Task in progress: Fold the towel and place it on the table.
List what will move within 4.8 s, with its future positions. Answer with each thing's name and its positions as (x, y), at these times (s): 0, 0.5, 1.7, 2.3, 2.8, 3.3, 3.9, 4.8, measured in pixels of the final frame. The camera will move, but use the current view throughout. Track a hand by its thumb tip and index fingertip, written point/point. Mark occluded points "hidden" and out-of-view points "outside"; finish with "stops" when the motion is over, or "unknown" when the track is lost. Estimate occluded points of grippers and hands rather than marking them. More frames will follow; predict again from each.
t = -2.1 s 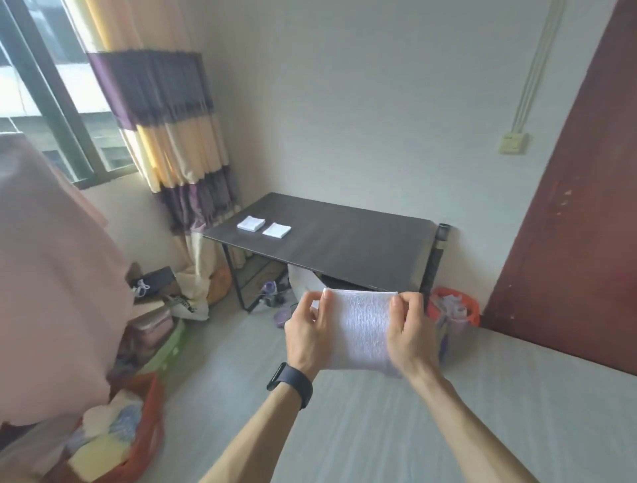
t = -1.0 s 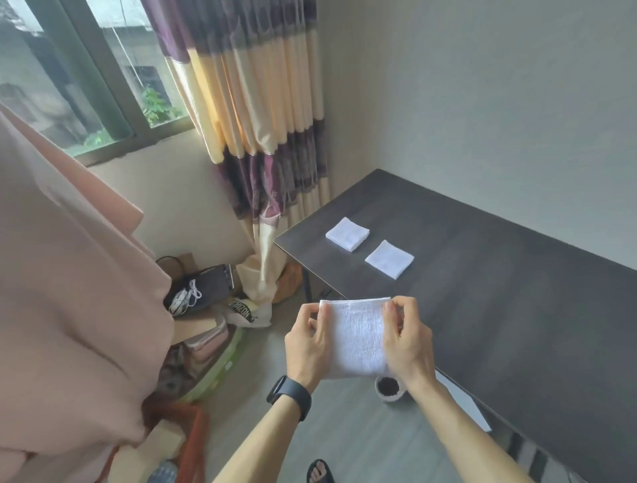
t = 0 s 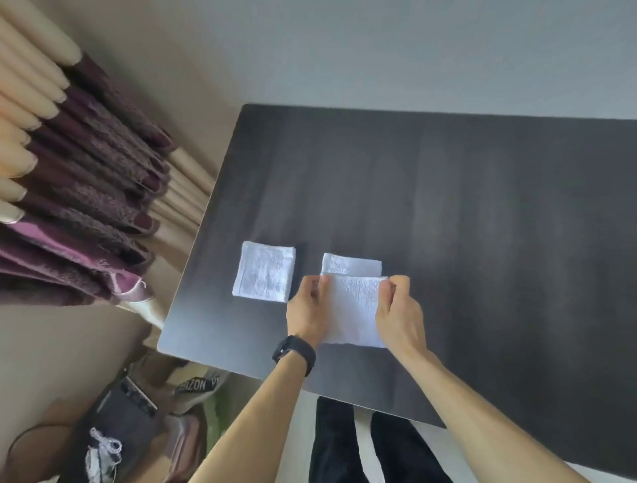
small white towel: (353, 311) (342, 271) (343, 270) (359, 291) hidden hidden hidden hidden
left hand: (323, 273)/(326, 286) (324, 253)/(324, 264) (342, 280)/(338, 251) (474, 309)/(488, 272) unknown
right hand: (388, 282)/(386, 289) (381, 265)/(379, 271) (361, 282)/(374, 260) (546, 381)/(546, 360) unknown

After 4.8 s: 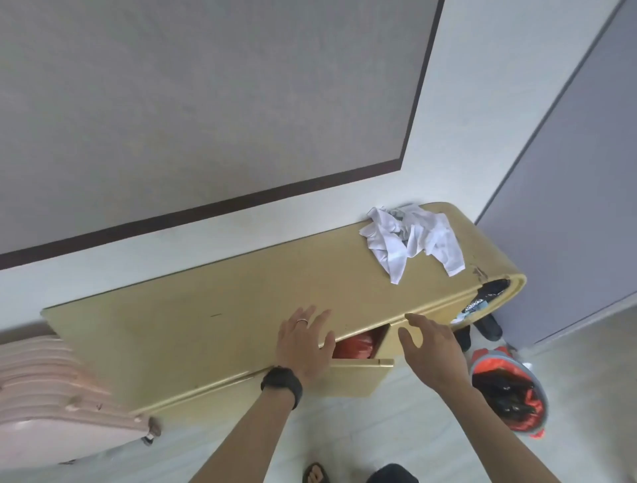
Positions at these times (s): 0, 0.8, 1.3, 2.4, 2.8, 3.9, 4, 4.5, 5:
small white towel: (389, 252) (386, 248) (372, 221) (323, 250) (307, 260) (297, 297) (300, 308) (296, 295) (297, 301)
left hand: (330, 330)/(328, 306) (340, 289)/(331, 273) (366, 256)/(354, 235) (310, 257)/(302, 254) (279, 251)/(277, 256) (265, 352)/(266, 344) (267, 370)/(267, 360) (259, 293)/(259, 293) (258, 292)/(260, 292)
right hand: (402, 331)/(406, 316) (388, 281)/(394, 280) (389, 228)/(381, 227) (331, 238)/(332, 244) (328, 234)/(327, 238) (344, 315)/(341, 317) (347, 326)/(344, 330) (328, 275)/(327, 275) (329, 275)/(326, 277)

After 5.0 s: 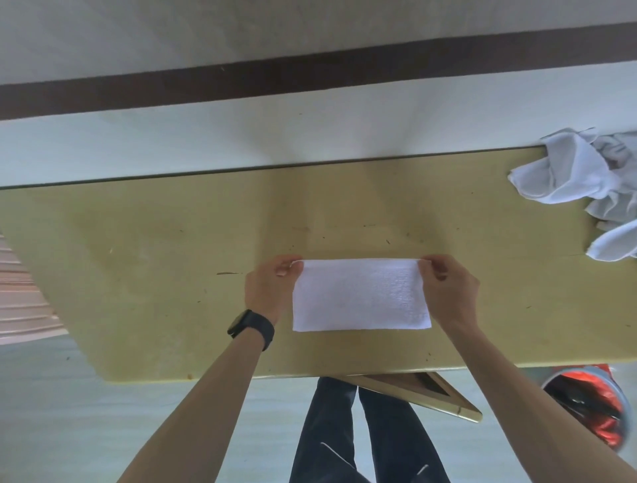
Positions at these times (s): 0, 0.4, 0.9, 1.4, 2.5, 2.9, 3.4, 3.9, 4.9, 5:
small white towel: (360, 295) (358, 295) (355, 269) (345, 249) (352, 295) (351, 278) (349, 275) (352, 275) (335, 290) hidden
left hand: (297, 261)/(300, 257) (294, 260)/(297, 257) (290, 269)/(292, 265) (322, 324)/(317, 306) (322, 323)/(327, 314) (323, 251)/(322, 246) (324, 243)/(324, 242) (327, 251)/(305, 252) (178, 265)/(195, 236) unknown
right hand: (428, 262)/(420, 259) (423, 259)/(425, 260) (378, 262)/(394, 240) (373, 319)/(365, 298) (391, 325)/(389, 316) (381, 246)/(381, 242) (384, 243)/(383, 244) (371, 254)/(394, 256) (483, 265)/(473, 228) unknown

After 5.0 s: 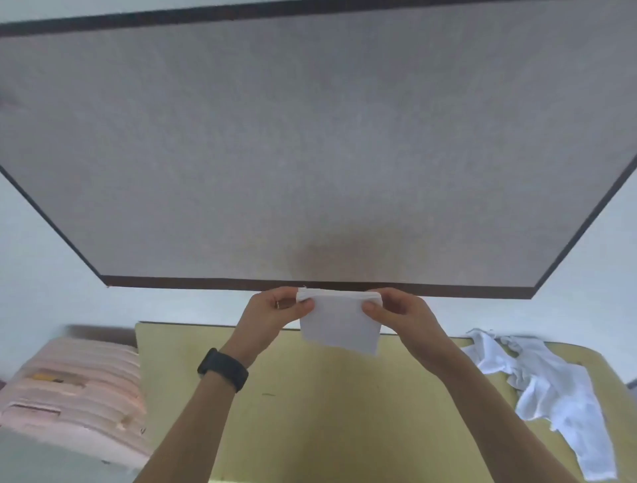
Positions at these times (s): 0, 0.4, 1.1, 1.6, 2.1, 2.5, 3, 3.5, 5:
left hand: (311, 304)/(314, 298) (161, 391)/(157, 441) unknown
right hand: (365, 308)/(362, 302) (283, 334)/(285, 343) unknown

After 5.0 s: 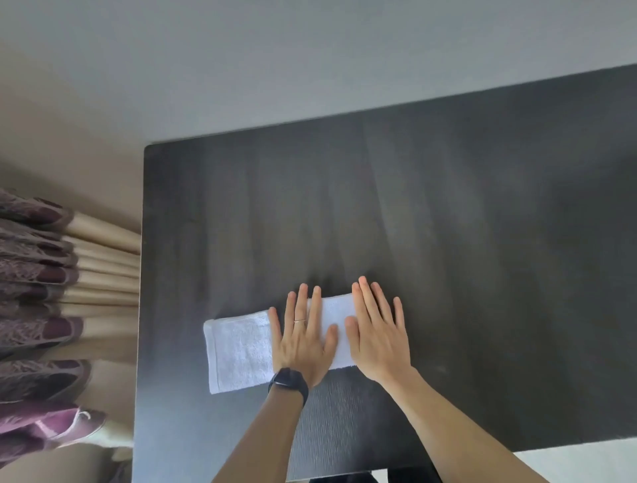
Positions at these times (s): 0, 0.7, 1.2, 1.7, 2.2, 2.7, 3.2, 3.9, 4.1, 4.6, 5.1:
small white towel: (337, 331) outside hidden hidden hidden hidden hidden hidden hidden hidden hidden
left hand: (330, 326)/(312, 292) outside unknown
right hand: (356, 317)/(361, 285) outside unknown

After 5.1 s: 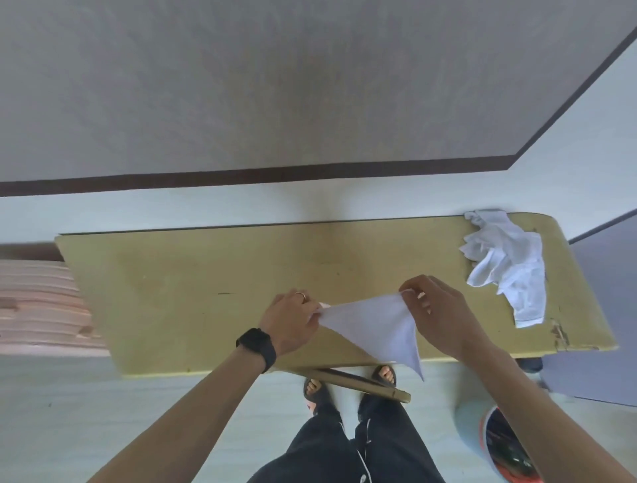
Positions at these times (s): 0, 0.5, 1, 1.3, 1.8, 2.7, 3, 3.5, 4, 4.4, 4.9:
small white towel: (378, 327) (346, 254) (342, 289) (344, 334) (344, 318) (340, 319) (332, 281) (332, 292) (334, 316) (334, 294) (333, 290)
left hand: (316, 308)/(318, 306) (290, 230)/(293, 232) (294, 323)/(293, 326) (297, 361)/(299, 361) (300, 296)/(301, 293) (298, 296)/(296, 296) (297, 312)/(295, 316) (317, 355)/(313, 333) (307, 367)/(317, 359) (315, 291)/(317, 289) (310, 271)/(313, 271)
right hand: (409, 293)/(402, 296) (419, 243)/(414, 241) (404, 325)/(400, 323) (402, 365)/(398, 366) (393, 297)/(388, 295) (364, 316)/(369, 310) (337, 274)/(336, 256) (343, 362)/(349, 334) (359, 360)/(360, 358) (354, 288)/(354, 280) (352, 268)/(351, 269)

